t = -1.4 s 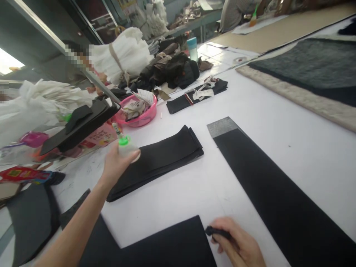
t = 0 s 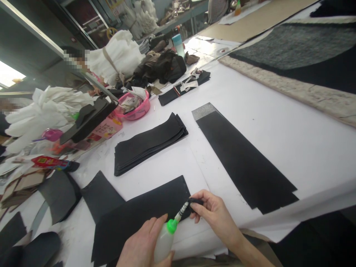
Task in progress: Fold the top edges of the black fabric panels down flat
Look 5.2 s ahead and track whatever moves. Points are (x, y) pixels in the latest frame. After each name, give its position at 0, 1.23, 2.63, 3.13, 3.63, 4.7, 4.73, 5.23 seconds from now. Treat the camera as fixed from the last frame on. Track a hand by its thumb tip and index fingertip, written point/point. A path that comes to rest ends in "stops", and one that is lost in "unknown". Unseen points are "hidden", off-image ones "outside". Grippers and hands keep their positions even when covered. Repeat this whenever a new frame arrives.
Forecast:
small squeeze bottle with green cap: (165, 241) (159, 225) (124, 130) stops
small black fabric wad: (194, 203) (196, 198) (195, 195) (187, 188) (186, 190) (185, 189) (186, 192) (187, 191)
long black fabric panels: (139, 217) (139, 217) (139, 217) (136, 225) (136, 227) stops
left hand: (163, 252)/(168, 219) (161, 231)/(165, 207) (129, 136)/(126, 137) (180, 198)/(183, 192) (181, 195)/(184, 191) (182, 196)/(184, 192) (182, 196)/(184, 192) (182, 197)/(181, 192)
right hand: (189, 202)/(191, 202) (193, 196)/(194, 197) (193, 196)/(193, 194) (191, 188)/(183, 188) (191, 190)/(182, 190) (187, 186)/(183, 190) (187, 187)/(183, 191) (183, 191)/(185, 191)

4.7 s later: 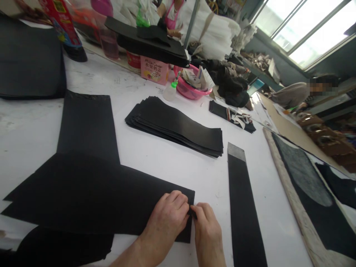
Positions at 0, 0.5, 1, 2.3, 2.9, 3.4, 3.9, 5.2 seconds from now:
small black fabric wad: (192, 212) (203, 217) (197, 233) (195, 235) (195, 227) (197, 240) (195, 230) (196, 219)
right hand: (198, 209)/(189, 208) (199, 213)/(198, 213) (195, 229)/(190, 231) (193, 231)/(190, 234) (193, 225)/(191, 229) (191, 230)/(192, 238) (192, 226)/(191, 231) (194, 218)/(192, 221)

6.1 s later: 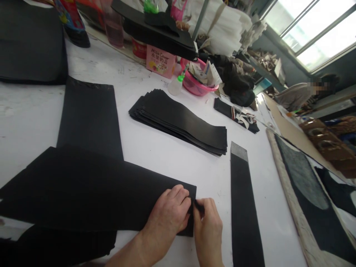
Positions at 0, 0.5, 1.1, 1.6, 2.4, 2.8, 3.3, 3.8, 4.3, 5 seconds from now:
small black fabric wad: (199, 208) (199, 189) (201, 201) (199, 203) (199, 208) (200, 207) (201, 210) (199, 188) (200, 205) (201, 205)
long black fabric panels: (100, 194) (95, 198) (99, 197) (98, 201) (101, 200) (101, 201) (101, 200) (98, 200) (99, 202) (100, 202)
left hand: (184, 210)/(190, 204) (185, 209)/(189, 202) (184, 209)/(190, 202) (185, 209)/(190, 201) (185, 209)/(190, 202) (185, 208)/(190, 202) (186, 210)/(190, 203) (184, 205)/(189, 198) stops
right hand: (198, 201)/(195, 203) (200, 188)/(197, 191) (197, 195)/(196, 198) (196, 199)/(196, 203) (197, 203)/(196, 205) (197, 200)/(197, 203) (197, 202)/(197, 205) (197, 186)/(197, 190) (196, 201)/(195, 203) (198, 200)/(196, 202)

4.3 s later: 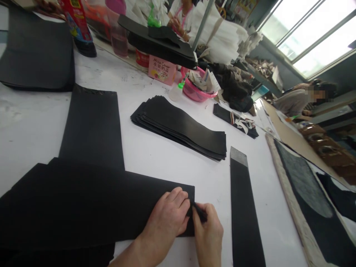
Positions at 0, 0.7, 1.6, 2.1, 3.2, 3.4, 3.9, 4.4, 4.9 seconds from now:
small black fabric wad: (200, 212) (201, 212) (200, 211) (205, 198) (204, 209) (202, 207) (205, 189) (202, 218) (205, 222)
right hand: (196, 207)/(195, 209) (198, 206)/(196, 208) (195, 208)/(193, 211) (200, 195)/(200, 198) (199, 206)/(198, 206) (198, 202)/(196, 204) (200, 185)/(200, 186) (197, 213)/(195, 216) (200, 219)/(199, 221)

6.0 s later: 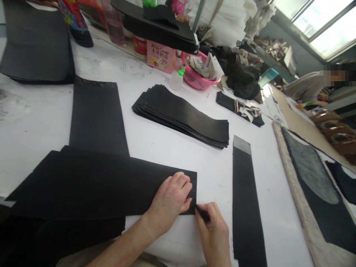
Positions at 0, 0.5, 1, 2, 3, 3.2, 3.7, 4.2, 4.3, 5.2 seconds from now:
small black fabric wad: (203, 214) (199, 224) (202, 206) (202, 226) (202, 216) (201, 214) (200, 209) (201, 214) (201, 219) (203, 220)
right hand: (198, 207)/(195, 210) (194, 219)/(195, 225) (196, 203)/(196, 207) (206, 218)/(199, 215) (199, 215)/(196, 213) (198, 213)/(195, 212) (198, 207)/(194, 206) (198, 211)/(195, 212) (197, 215)/(195, 216) (197, 219)/(197, 221)

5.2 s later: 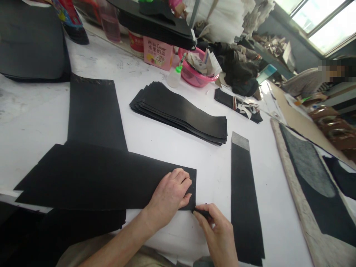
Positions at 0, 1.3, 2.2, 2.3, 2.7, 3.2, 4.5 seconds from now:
small black fabric wad: (203, 214) (203, 209) (204, 217) (203, 221) (202, 210) (213, 215) (202, 207)
right hand: (198, 213)/(197, 215) (198, 206)/(196, 205) (197, 213)/(196, 213) (197, 217)/(196, 218) (197, 206)/(195, 205) (206, 214)/(207, 211) (196, 206)/(195, 205)

